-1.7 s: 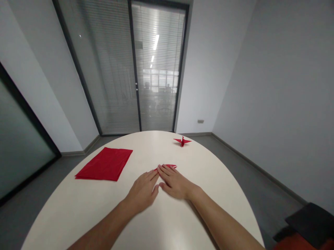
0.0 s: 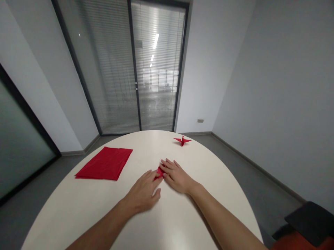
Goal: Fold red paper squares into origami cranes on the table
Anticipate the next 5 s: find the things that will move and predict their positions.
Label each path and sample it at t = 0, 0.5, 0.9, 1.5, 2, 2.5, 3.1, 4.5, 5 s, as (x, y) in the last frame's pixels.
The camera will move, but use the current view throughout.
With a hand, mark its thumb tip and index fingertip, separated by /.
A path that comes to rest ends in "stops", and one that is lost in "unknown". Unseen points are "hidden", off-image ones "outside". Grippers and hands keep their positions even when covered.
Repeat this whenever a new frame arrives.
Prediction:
left hand: (159, 190)/(166, 181) (154, 191)/(166, 182) (154, 184)/(164, 177) (156, 179)/(161, 178) (155, 177)/(159, 174) (155, 176)/(158, 163) (156, 178)/(160, 176) (154, 169)/(156, 168) (155, 170)/(157, 169)
right hand: (165, 174)/(159, 165) (170, 171)/(164, 164) (169, 176)/(161, 174) (168, 180)/(161, 177) (163, 177)/(161, 179) (164, 175)/(159, 164) (163, 177)/(158, 174) (160, 170)/(157, 170) (161, 169)/(158, 169)

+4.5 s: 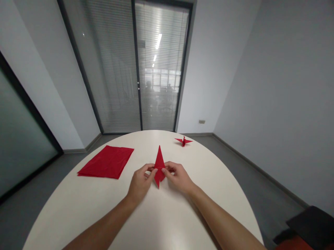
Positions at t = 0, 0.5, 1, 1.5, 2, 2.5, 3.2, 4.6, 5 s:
red folded origami paper: (159, 169) (161, 178) (162, 178) (163, 180) (163, 177) (162, 171) (163, 171) (160, 169) (159, 167)
left hand: (156, 169)/(157, 167) (157, 169)/(159, 168) (157, 170)/(159, 170) (158, 172)/(159, 171) (158, 171)/(158, 171) (156, 170)/(156, 169) (160, 176)/(159, 172) (157, 173)/(158, 173) (157, 171)/(157, 172)
right hand: (162, 169)/(159, 169) (162, 169)/(159, 169) (163, 168)/(159, 168) (162, 172)/(160, 168) (161, 174)/(161, 166) (162, 175)/(161, 167) (166, 170)/(166, 167) (163, 176)/(161, 171) (164, 173)/(166, 168)

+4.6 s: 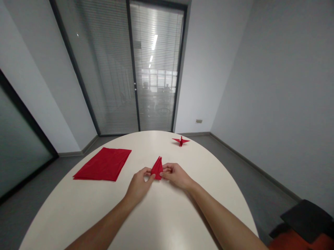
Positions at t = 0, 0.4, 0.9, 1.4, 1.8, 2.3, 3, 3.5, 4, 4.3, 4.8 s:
left hand: (154, 173)/(155, 173) (154, 172)/(154, 172) (154, 171)/(156, 171) (155, 171)/(156, 172) (156, 173)/(155, 172) (155, 172)/(156, 171) (152, 171)/(150, 167) (150, 172)/(152, 170) (151, 172)/(152, 171) (153, 171)/(153, 169) (151, 177)/(153, 174)
right hand: (160, 175)/(158, 171) (161, 173)/(163, 168) (156, 180)/(158, 174) (157, 178)/(159, 173) (159, 176)/(156, 172) (160, 175)/(159, 166) (157, 172)/(158, 165) (158, 171)/(159, 168) (160, 171)/(162, 171) (160, 169)/(162, 168) (161, 176)/(162, 177)

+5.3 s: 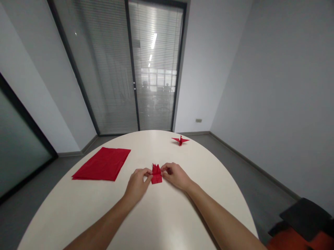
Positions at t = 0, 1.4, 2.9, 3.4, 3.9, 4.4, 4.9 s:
left hand: (150, 176)/(152, 175) (152, 184)/(156, 182) (153, 178)/(155, 176) (149, 175)/(153, 172) (149, 173)/(152, 172) (151, 174)/(153, 173) (152, 173)/(155, 171)
right hand: (164, 174)/(160, 173) (165, 177)/(159, 179) (164, 177)/(159, 166) (163, 173)/(160, 172) (162, 172)/(160, 170) (161, 171)/(160, 170) (162, 165)/(159, 168)

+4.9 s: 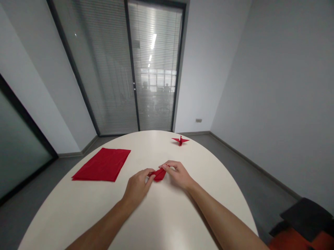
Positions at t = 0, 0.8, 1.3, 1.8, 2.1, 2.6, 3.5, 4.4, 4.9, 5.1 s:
left hand: (153, 175)/(155, 173) (154, 169)/(152, 170) (154, 170)/(153, 169) (154, 171)/(153, 171) (155, 171)/(152, 167) (155, 171)/(154, 171) (154, 173)/(153, 170) (151, 172)/(151, 170) stops
right hand: (162, 166)/(159, 170) (159, 172)/(162, 170) (161, 170)/(158, 169) (160, 173)/(159, 163) (158, 175)/(157, 167) (159, 172)/(159, 171) (159, 170)/(160, 170) (165, 162)/(163, 159) (164, 164)/(163, 165) (163, 165)/(162, 165)

